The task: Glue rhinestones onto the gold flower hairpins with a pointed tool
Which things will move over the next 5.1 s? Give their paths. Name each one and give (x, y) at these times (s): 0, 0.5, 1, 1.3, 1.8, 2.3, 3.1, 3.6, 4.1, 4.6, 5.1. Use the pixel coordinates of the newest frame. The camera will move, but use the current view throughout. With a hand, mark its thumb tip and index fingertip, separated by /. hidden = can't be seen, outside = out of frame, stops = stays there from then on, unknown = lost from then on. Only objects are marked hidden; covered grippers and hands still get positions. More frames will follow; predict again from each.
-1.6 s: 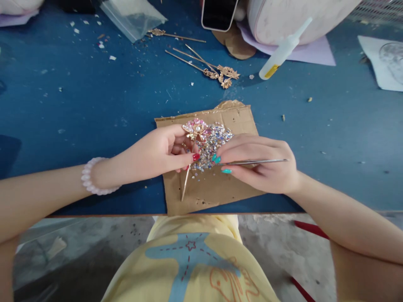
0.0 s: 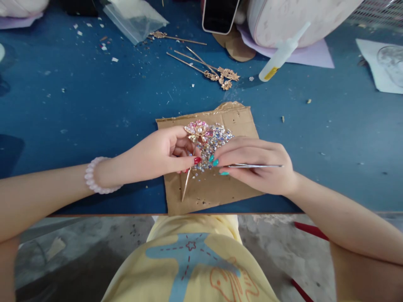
metal pointed tweezers: (246, 166) (247, 168) (244, 171) (241, 173) (236, 176) (234, 177) stops
left hand: (199, 165)/(208, 147) (200, 162)/(208, 146) (198, 164)/(204, 148) (200, 159)/(206, 150) (196, 161)/(201, 148) stops
right hand: (220, 170)/(217, 170) (225, 169)/(218, 172) (226, 169)/(218, 174) (227, 171)/(216, 176) (223, 174)/(212, 175) (224, 176)/(211, 175) (227, 177)/(211, 176) stops

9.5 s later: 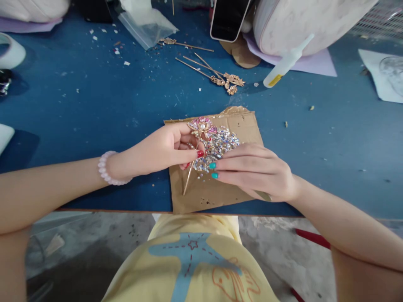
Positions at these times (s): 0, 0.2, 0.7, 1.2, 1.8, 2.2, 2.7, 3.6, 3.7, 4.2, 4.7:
metal pointed tweezers: (239, 176) (239, 176) (239, 177) (242, 175) (247, 171) (263, 159) (268, 147) (247, 157) stops
left hand: (202, 156)/(211, 143) (202, 156)/(211, 143) (203, 158)/(214, 144) (205, 159)/(211, 148) (207, 163)/(212, 149) (204, 159)/(215, 143) (205, 160)/(204, 152) (203, 157)/(204, 148) stops
right hand: (227, 178)/(215, 176) (227, 177)/(215, 176) (228, 179)/(215, 176) (231, 176)/(218, 178) (237, 173)/(222, 178) (241, 163)/(231, 160) (252, 158)/(240, 146) (233, 165)/(225, 163) stops

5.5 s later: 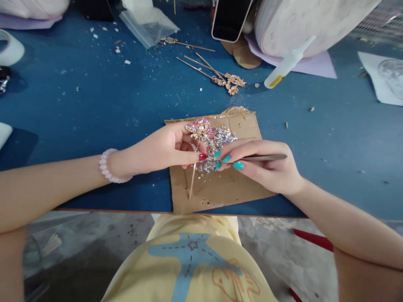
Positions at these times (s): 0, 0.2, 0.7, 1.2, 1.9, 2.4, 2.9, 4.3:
gold flower hairpin with pink rhinestones: (200, 134) (200, 135) (198, 133) (191, 114) (191, 134) (184, 137) (186, 144) (196, 130)
metal pointed tweezers: (248, 158) (249, 158) (262, 145) (271, 135) (244, 144) (246, 143) (246, 143) (243, 141)
left hand: (206, 159)/(207, 143) (204, 158)/(206, 143) (205, 155)/(204, 143) (198, 142)/(192, 147) (196, 159)/(192, 164) (193, 159)/(192, 165) (193, 163)/(190, 172) (202, 149)/(202, 158)
right hand: (234, 165)/(225, 166) (234, 164)/(228, 164) (247, 152)/(242, 141) (255, 142)/(257, 125) (235, 148)/(232, 148) (236, 146)/(232, 148) (236, 144)/(228, 146) (235, 142)/(226, 144)

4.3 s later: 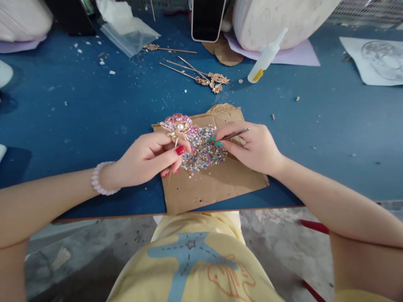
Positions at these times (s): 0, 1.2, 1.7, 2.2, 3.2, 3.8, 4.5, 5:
gold flower hairpin with pink rhinestones: (179, 131) (185, 136) (185, 136) (185, 136) (186, 137) (186, 137) (186, 138) (188, 144)
metal pointed tweezers: (228, 137) (226, 138) (227, 138) (227, 138) (228, 139) (228, 140) (232, 140) (252, 139)
left hand: (186, 149)/(188, 158) (184, 155)/(191, 159) (184, 155)/(191, 159) (184, 156)/(190, 160) (184, 156)/(174, 170) (185, 156)/(174, 170) (185, 156)/(175, 168) (192, 160)/(190, 173)
right hand: (221, 139)/(213, 142) (220, 140)/(212, 143) (220, 140)/(212, 144) (220, 141)/(213, 145) (219, 142)/(212, 146) (219, 143)/(211, 147) (222, 142)/(215, 146) (230, 144)/(227, 150)

